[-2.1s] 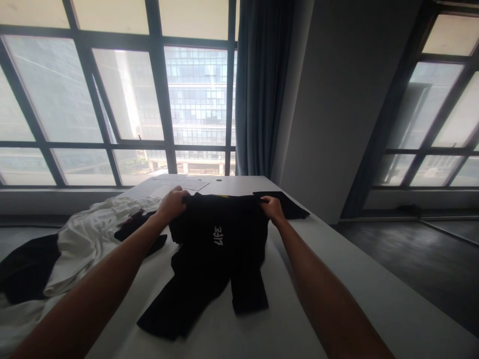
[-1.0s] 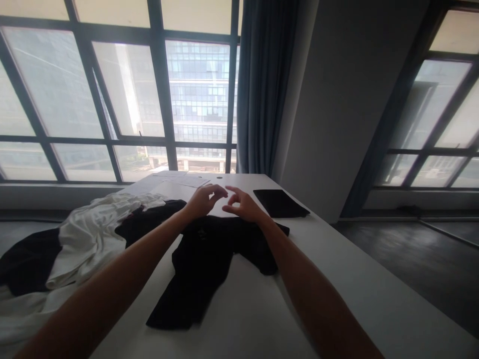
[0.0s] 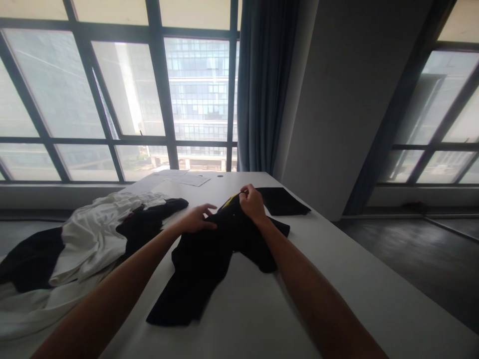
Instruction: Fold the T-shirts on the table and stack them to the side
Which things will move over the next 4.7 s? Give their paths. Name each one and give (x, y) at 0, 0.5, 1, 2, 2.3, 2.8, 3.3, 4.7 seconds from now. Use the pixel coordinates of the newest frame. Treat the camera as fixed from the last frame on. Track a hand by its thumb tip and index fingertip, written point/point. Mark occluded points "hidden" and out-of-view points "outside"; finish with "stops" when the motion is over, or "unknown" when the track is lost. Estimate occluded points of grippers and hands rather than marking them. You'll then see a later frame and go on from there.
black T-shirt with yellow and white print: (216, 247) (213, 243) (216, 235) (217, 214) (208, 239) (223, 218) (222, 222) (223, 237)
left hand: (214, 227)/(216, 213) (195, 211)/(200, 207) (176, 230)/(180, 227) unknown
right hand: (244, 194)/(240, 190) (240, 233)/(234, 217) (268, 192)/(265, 189) (271, 168)/(278, 174) (265, 185)/(267, 190) (238, 208)/(237, 203) (247, 225)/(243, 215) (277, 243)/(278, 239)

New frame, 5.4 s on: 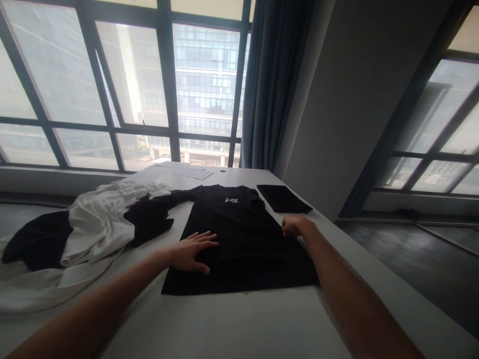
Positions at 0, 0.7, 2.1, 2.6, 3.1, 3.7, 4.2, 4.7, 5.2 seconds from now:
black T-shirt with yellow and white print: (234, 237) (229, 239) (230, 242) (229, 241) (232, 242) (242, 244) (243, 242) (236, 238) (236, 244)
left hand: (207, 275)/(219, 245) (200, 208)/(200, 205) unknown

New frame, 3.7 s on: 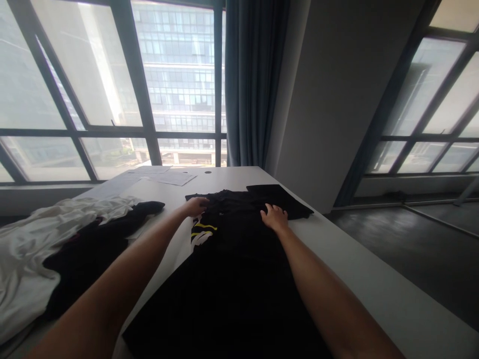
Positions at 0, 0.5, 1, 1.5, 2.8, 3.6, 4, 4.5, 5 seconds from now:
black T-shirt with yellow and white print: (232, 267) (233, 266) (222, 265) (224, 271) (216, 270) (215, 272) (216, 270) (214, 272) (218, 271)
left hand: (208, 210)/(212, 201) (211, 235)/(208, 219) (210, 234)/(206, 220) (204, 240)/(204, 223) (190, 219)/(186, 212) (191, 217)/(195, 207) (197, 224)/(198, 226) (198, 222)/(200, 217) (199, 208)/(199, 207)
right hand: (262, 211)/(267, 205) (260, 204)/(264, 197) (210, 204)/(209, 190) (225, 229)/(230, 214) (214, 199)/(216, 199) (210, 203)/(211, 198) (223, 209)/(222, 207) (217, 205)/(221, 204) (210, 217)/(214, 210)

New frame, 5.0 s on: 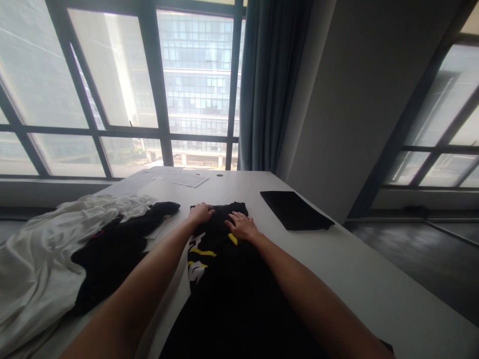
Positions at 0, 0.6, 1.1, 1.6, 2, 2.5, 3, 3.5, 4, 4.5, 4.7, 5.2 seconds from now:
black T-shirt with yellow and white print: (232, 277) (228, 276) (230, 274) (227, 271) (228, 266) (229, 265) (228, 257) (231, 263) (233, 264) (225, 261) (224, 257) (226, 276)
right hand: (225, 221)/(229, 214) (221, 224)/(226, 214) (211, 225)/(215, 216) (222, 214)/(225, 216) (236, 207)/(243, 202) (242, 194)/(243, 190) (237, 186)/(238, 179) (234, 220)/(233, 207) (254, 242)/(261, 225) (256, 266)/(267, 260) (267, 275)/(272, 268) (286, 282)/(279, 262)

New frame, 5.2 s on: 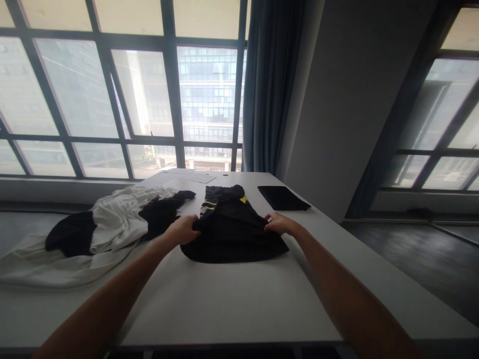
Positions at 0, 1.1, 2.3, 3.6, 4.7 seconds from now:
left hand: (198, 232)/(199, 224) (220, 245)/(223, 238) (241, 205)/(237, 201) unknown
right hand: (265, 230)/(263, 222) (239, 231)/(243, 232) (244, 239)/(255, 235) (250, 206)/(257, 214) (226, 195)/(229, 192)

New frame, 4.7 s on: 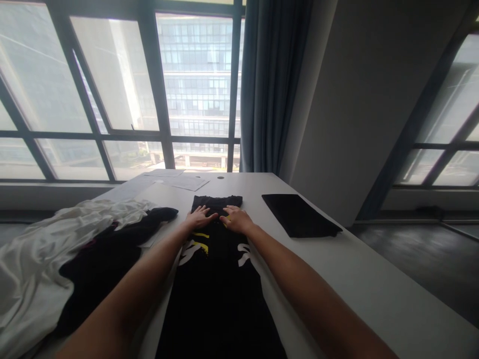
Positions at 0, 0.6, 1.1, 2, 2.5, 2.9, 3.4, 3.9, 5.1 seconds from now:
black T-shirt with yellow and white print: (217, 264) (219, 262) (218, 263) (216, 271) (214, 282) (210, 272) (212, 283) (211, 303) (216, 255)
left hand: (218, 216)/(212, 209) (215, 212)/(210, 205) (229, 239)/(227, 237) (218, 295)/(218, 268) outside/(179, 345) (167, 322)/(177, 307) (170, 345)/(176, 330) outside/(166, 342) (207, 270)/(208, 250)
right hand: (220, 217)/(223, 209) (222, 213)/(226, 206) (235, 235)/(236, 225) (246, 267)/(242, 254) (264, 319)/(247, 304) (256, 303)/(249, 295) (260, 320)/(253, 315) (262, 326)/(252, 304) (226, 261)/(228, 242)

